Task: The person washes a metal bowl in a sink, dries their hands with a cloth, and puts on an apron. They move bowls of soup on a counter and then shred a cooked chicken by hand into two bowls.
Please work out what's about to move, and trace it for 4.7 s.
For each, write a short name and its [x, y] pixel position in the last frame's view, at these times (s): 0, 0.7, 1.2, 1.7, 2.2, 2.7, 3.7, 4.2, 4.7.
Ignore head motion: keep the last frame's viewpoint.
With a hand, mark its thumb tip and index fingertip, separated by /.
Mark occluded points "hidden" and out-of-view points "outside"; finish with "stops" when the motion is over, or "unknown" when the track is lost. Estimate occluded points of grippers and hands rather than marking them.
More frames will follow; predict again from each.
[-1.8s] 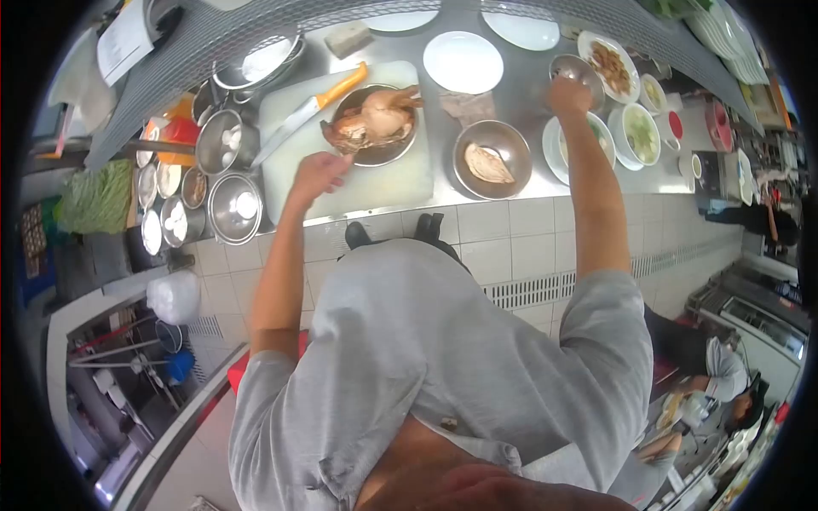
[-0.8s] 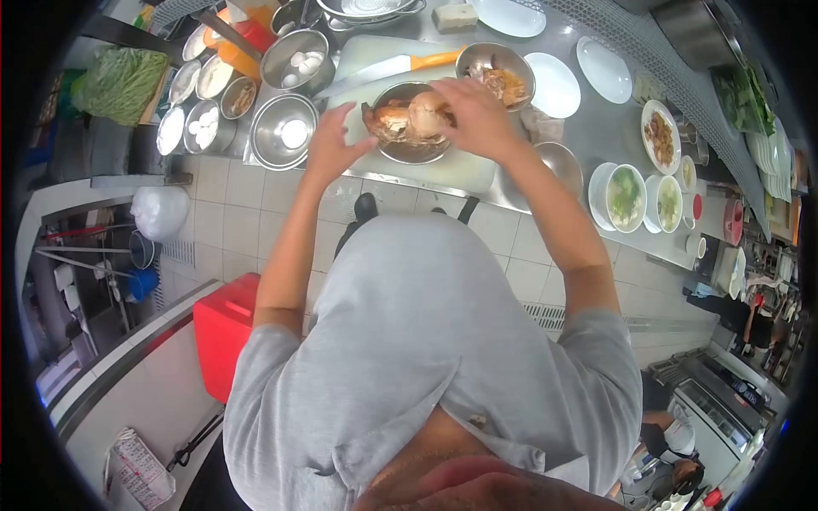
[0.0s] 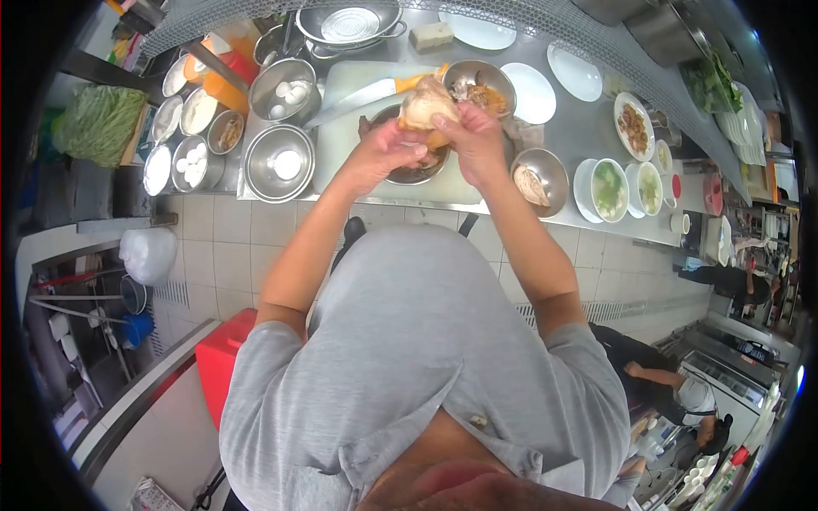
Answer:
cooked chicken leg: [427, 107] [420, 122] [418, 143] [422, 143] [418, 148] [431, 130] [480, 150] [511, 150] [505, 132]
left hand: [421, 148]/[420, 124] [414, 141]/[418, 125] [410, 159]/[419, 135] [423, 155]/[432, 123] [415, 158]/[430, 119] [418, 125]/[425, 118] [492, 140]/[490, 133] [528, 133]/[520, 128] [512, 110]/[513, 115]
right hand: [437, 118]/[440, 113] [423, 150]/[427, 148] [430, 150]/[428, 141] [434, 143]/[431, 136] [435, 144]/[434, 137] [441, 151]/[442, 141] [482, 180]/[498, 162] [521, 179]/[536, 169] [540, 189]/[544, 183]

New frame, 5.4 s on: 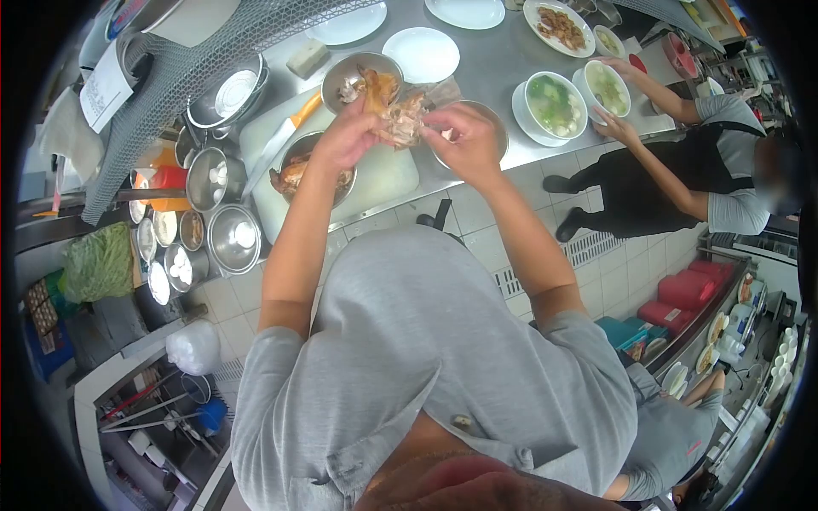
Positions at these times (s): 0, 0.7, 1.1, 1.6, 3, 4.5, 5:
cooked chicken leg: [394, 115] [318, 135] [281, 157] [320, 146] [331, 140] [318, 140] [323, 145]
left hand: [383, 121]/[394, 91] [309, 136]/[305, 115] [275, 160]/[271, 139] [327, 138]/[329, 131] [341, 139]/[337, 134] [314, 126]/[316, 119] [320, 136]/[324, 123]
right hand: [425, 136]/[428, 124] [366, 133]/[365, 124] [379, 119]/[375, 115] [370, 119]/[369, 111] [360, 145]/[362, 139] [361, 122]/[359, 101] [370, 147]/[368, 128]

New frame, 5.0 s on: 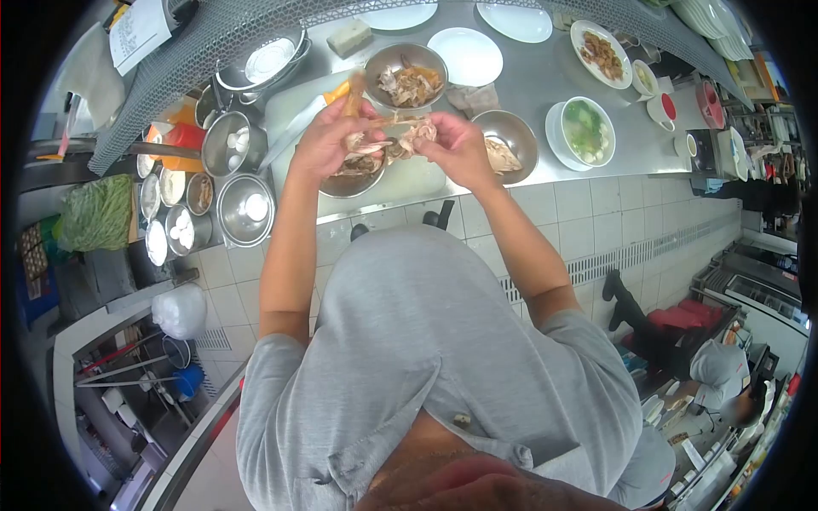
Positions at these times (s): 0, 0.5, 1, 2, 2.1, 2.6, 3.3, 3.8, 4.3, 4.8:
cooked chicken leg: [366, 132] [356, 127] [383, 122] [379, 137] [382, 137] [382, 124] [387, 126] [388, 133] [377, 134] [385, 143]
piece of chicken thigh meat: [417, 135] [417, 156] hidden hidden hidden hidden [396, 155] [396, 155] [396, 155] hidden
left hand: [365, 122]/[370, 110] [342, 105]/[356, 111] [373, 111]/[392, 105] [372, 126]/[363, 128] [374, 125]/[367, 127] [381, 117]/[370, 114] [371, 130]/[362, 126] [361, 142]/[352, 136] [348, 146]/[340, 139] [367, 148]/[368, 139]
right hand: [415, 143]/[414, 123] [423, 163]/[432, 147] [377, 146]/[385, 112] [381, 151]/[391, 143] [383, 148]/[391, 141] [397, 135]/[396, 123] [398, 122]/[403, 107] [429, 87]/[430, 85] [398, 88]/[405, 69] [396, 145]/[391, 128]

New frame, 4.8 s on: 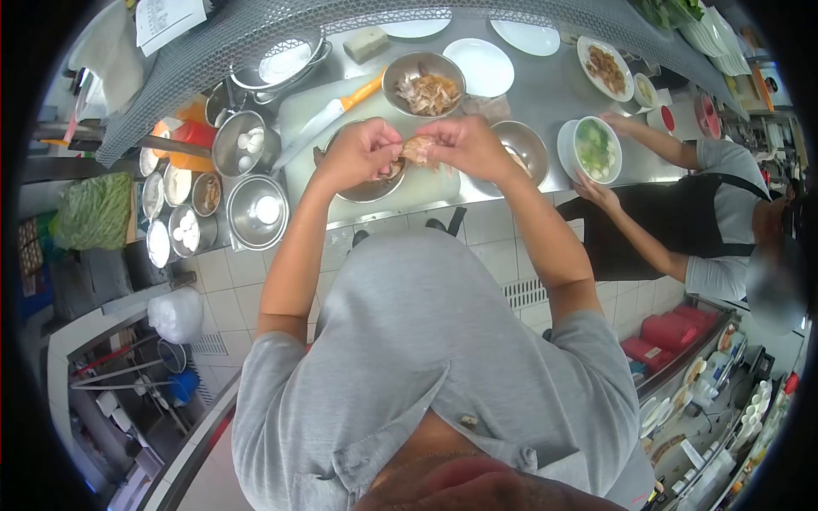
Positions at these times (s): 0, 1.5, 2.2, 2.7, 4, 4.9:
cooked chicken leg: [414, 149] [426, 150] [433, 155] [465, 141] [501, 159] [518, 162]
left hand: [397, 154]/[397, 145] [412, 134]/[412, 133] [405, 78]/[395, 71] [466, 155]/[466, 136] [503, 161]/[501, 157] [516, 161]/[514, 156]
right hand: [426, 152]/[420, 136] [437, 154]/[432, 143] [439, 160]/[435, 161] [474, 139]/[470, 127] [508, 163]/[505, 155] [525, 154]/[520, 151]

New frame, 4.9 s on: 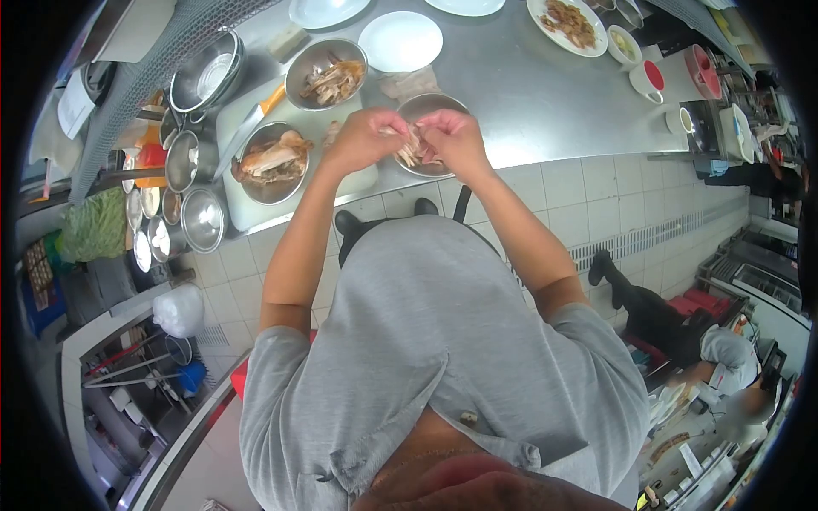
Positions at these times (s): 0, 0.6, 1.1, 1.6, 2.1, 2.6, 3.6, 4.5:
cooked chicken leg: [410, 141] [410, 141] [410, 144] [414, 141] [408, 141] [386, 154] [358, 139] hidden
left hand: [402, 140]/[402, 135] [405, 142]/[404, 139] [410, 145]/[406, 142] [411, 140]/[409, 138] [400, 142]/[399, 139] [391, 140]/[390, 138] [351, 127]/[347, 116] [338, 133]/[336, 112]
right hand: [420, 130]/[416, 126] [417, 136]/[411, 128] [423, 134]/[416, 127] [419, 145]/[412, 131] [424, 140]/[412, 132] [428, 143]/[419, 135] [363, 132]/[362, 126] [350, 129]/[352, 128]

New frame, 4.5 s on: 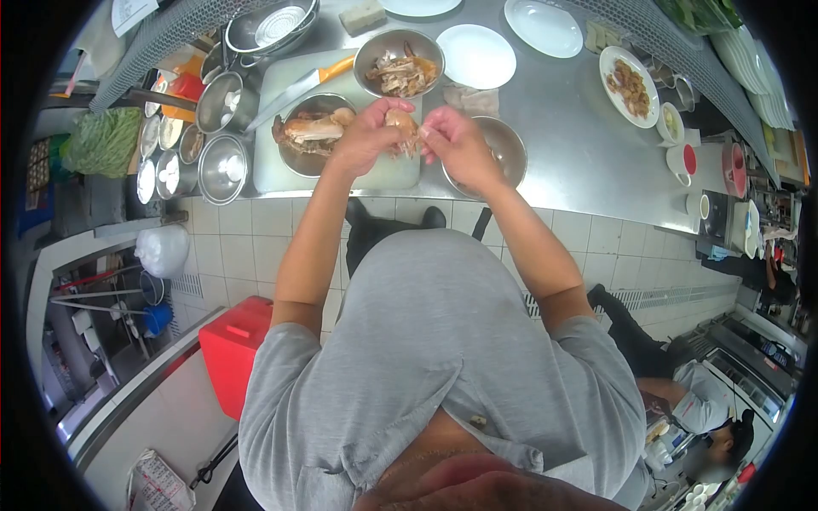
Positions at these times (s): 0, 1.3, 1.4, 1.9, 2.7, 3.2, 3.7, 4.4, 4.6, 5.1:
piece of chicken thigh meat: [401, 126] [403, 126] [401, 128] [395, 131] [374, 100] [359, 91] [359, 90] [368, 85] [372, 87] [368, 97]
left hand: [408, 131]/[410, 109] [412, 134]/[410, 117] [407, 136]/[407, 117] [397, 141]/[399, 120] [369, 112]/[372, 90] [360, 102]/[360, 80] [355, 104]/[351, 87] [366, 96]/[363, 72] [370, 99]/[367, 75] [370, 103]/[365, 84]
right hand: [422, 131]/[423, 130] [418, 141]/[423, 137] [422, 137]/[427, 133] [415, 140]/[414, 132] [396, 81]/[402, 80] [378, 85]/[378, 78] [388, 79]/[389, 82] [387, 94]/[391, 86] [395, 100]/[401, 100] [385, 109]/[390, 107]

